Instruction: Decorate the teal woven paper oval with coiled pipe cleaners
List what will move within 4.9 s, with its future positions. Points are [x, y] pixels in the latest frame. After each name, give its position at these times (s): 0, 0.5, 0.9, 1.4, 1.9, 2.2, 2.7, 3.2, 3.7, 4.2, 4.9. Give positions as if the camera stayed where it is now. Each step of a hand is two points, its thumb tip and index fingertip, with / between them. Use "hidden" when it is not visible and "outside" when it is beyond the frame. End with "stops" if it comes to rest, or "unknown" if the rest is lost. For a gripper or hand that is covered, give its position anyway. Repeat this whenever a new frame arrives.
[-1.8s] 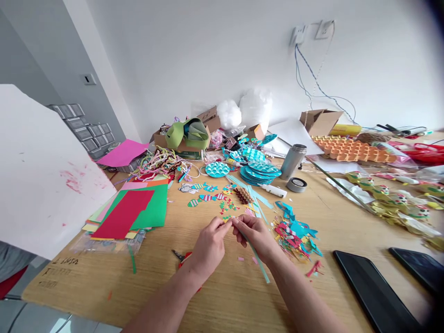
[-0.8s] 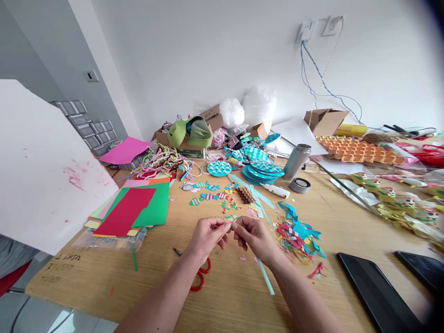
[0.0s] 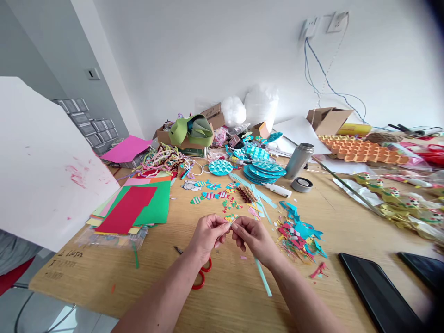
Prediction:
light teal paper strip: [259, 266] [261, 270] [260, 271] [259, 266] [259, 263] [251, 260] [235, 248] [226, 209] [225, 205] [227, 206] [233, 226]
left hand: [233, 223]/[227, 226] [234, 223]/[227, 226] [234, 223]/[226, 226] [233, 221]/[226, 225] [232, 222]/[225, 225] [231, 222]/[226, 226] [230, 224]/[225, 226] [231, 233]/[229, 232] [231, 234]/[231, 233] [239, 235]/[234, 237] [233, 230]/[224, 235]
right hand: [233, 223]/[233, 233] [232, 223]/[234, 233] [233, 223]/[235, 233] [231, 222]/[232, 232] [231, 224]/[234, 234] [232, 223]/[233, 237] [235, 227]/[227, 223] [230, 229]/[232, 232] [231, 230]/[233, 218] [234, 226]/[233, 220] [235, 228]/[230, 232]

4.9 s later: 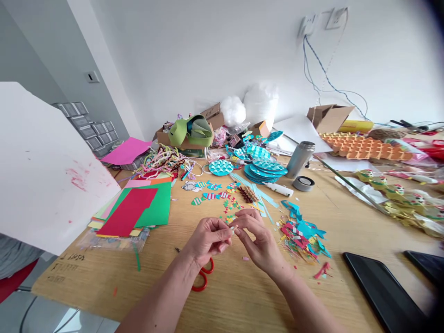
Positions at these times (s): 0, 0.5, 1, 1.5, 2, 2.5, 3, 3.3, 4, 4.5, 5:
light teal paper strip: [234, 227] [255, 271] [249, 254] [239, 224] [234, 206] [231, 197] [246, 213] [250, 217] [248, 243] [252, 233] [237, 252]
thin wooden stick: hidden [205, 275] [203, 274] [221, 248] [237, 225] [237, 222] [243, 232] [242, 234] [274, 245] [261, 244] [276, 263]
left hand: [234, 231]/[225, 236] [233, 225]/[223, 229] [231, 219]/[230, 221] [214, 210]/[215, 211] [221, 214]/[218, 212] [225, 219]/[220, 216] [232, 226]/[229, 224] [233, 227]/[231, 226] [231, 222]/[226, 224] [230, 224]/[234, 226] [229, 220]/[227, 230]
right hand: [236, 229]/[231, 233] [234, 229]/[235, 240] [237, 221]/[236, 238] [214, 241]/[216, 244] [240, 225]/[234, 229] [247, 223]/[240, 227] [234, 221]/[231, 219] [233, 219]/[231, 223] [237, 229]/[229, 230] [237, 225]/[232, 232] [235, 233]/[224, 230]

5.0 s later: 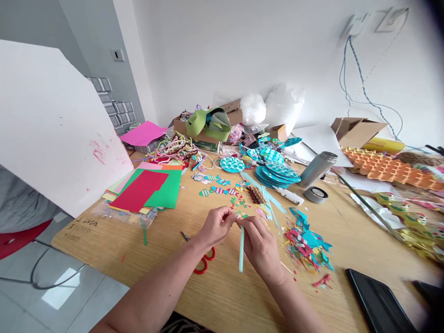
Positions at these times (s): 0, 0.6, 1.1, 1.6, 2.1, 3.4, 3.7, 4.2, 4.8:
light teal paper strip: [242, 246] [254, 230] [249, 212] [265, 232] [262, 234] [267, 227] [268, 223] [268, 222] [244, 197]
thin wooden stick: [282, 264] [259, 232] [244, 212] [253, 206] [271, 203] [285, 210] [272, 198] [275, 200] [261, 197]
left hand: [239, 215]/[234, 224] [241, 221]/[239, 222] [233, 210]/[232, 212] [236, 219]/[243, 217] [237, 217]/[239, 219] [246, 234]/[245, 238] [243, 221]/[240, 226] [244, 222]/[242, 226] [234, 215]/[235, 218]
right hand: [243, 229]/[233, 223] [242, 221]/[237, 226] [246, 216]/[248, 211] [255, 215]/[244, 218] [244, 219]/[242, 220] [256, 229]/[254, 234] [252, 221]/[254, 228] [253, 220]/[254, 224] [255, 212]/[250, 219]

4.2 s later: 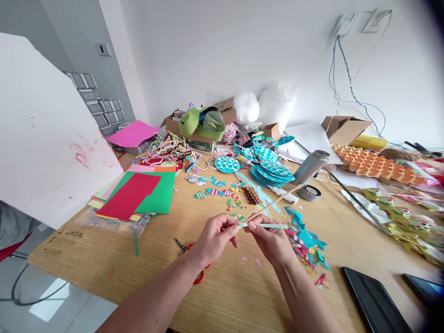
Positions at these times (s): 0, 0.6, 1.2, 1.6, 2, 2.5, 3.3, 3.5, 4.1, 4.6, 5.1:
light teal paper strip: [266, 226] [240, 200] [244, 205] [251, 212] [254, 213] [255, 221] [260, 228] [256, 234] [263, 226] [261, 224] [236, 206]
thin wooden stick: [273, 203] [258, 199] [269, 213] [266, 222] [271, 221] [258, 202] [253, 200] [253, 199] [258, 199] [257, 200] [256, 204]
left hand: [241, 227]/[239, 231] [230, 219]/[232, 222] [234, 226]/[234, 230] [233, 230]/[233, 237] [234, 231]/[234, 238] [237, 223]/[234, 225] [232, 224]/[235, 224] [234, 224]/[235, 227] [239, 225]/[238, 228] [240, 228]/[240, 234] [230, 217]/[232, 221]
right hand: [250, 224]/[252, 229] [252, 215]/[247, 222] [250, 215]/[251, 228] [243, 218]/[243, 225] [245, 218]/[245, 228] [245, 224]/[242, 234] [240, 220]/[239, 225] [238, 225]/[237, 229] [244, 222]/[243, 226] [244, 223]/[241, 224] [247, 218]/[242, 228]

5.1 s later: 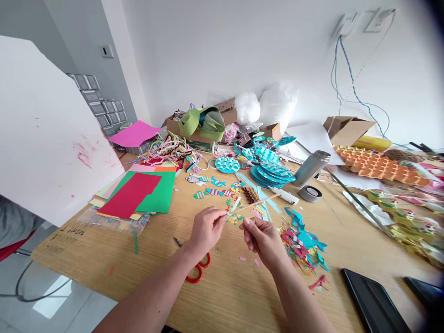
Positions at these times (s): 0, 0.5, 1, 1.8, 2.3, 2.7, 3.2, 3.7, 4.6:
light teal paper strip: [234, 205] [246, 216] [249, 217] [249, 222] [254, 226] [249, 230] [254, 226] [244, 214] [246, 216]
thin wooden stick: [255, 203] [257, 223] [266, 221] [260, 212] [254, 206] [253, 204] [256, 199] [248, 192] [254, 218]
left hand: [228, 216]/[230, 220] [235, 233]/[238, 234] [232, 230]/[233, 236] [236, 224]/[238, 233] [232, 223]/[236, 225] [231, 223]/[231, 231] [236, 222]/[235, 233] [235, 219]/[238, 228] [233, 229]/[236, 227]

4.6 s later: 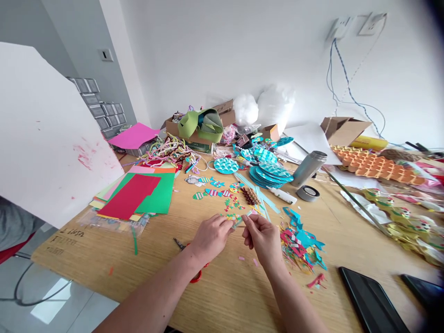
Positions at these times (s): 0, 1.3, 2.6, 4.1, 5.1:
light teal paper strip: [244, 216] [233, 217] [233, 215] [239, 224] [231, 217]
thin wooden stick: [252, 217] [250, 208] [249, 201] [251, 221] [249, 208]
left hand: [232, 229]/[235, 227] [226, 219]/[229, 221] [227, 215]/[229, 221] [233, 232]/[234, 234] [226, 219]/[230, 225]
right hand: [244, 215]/[243, 223] [239, 219]/[240, 223] [252, 212]/[252, 209] [243, 217]/[244, 224] [248, 216]/[247, 220]

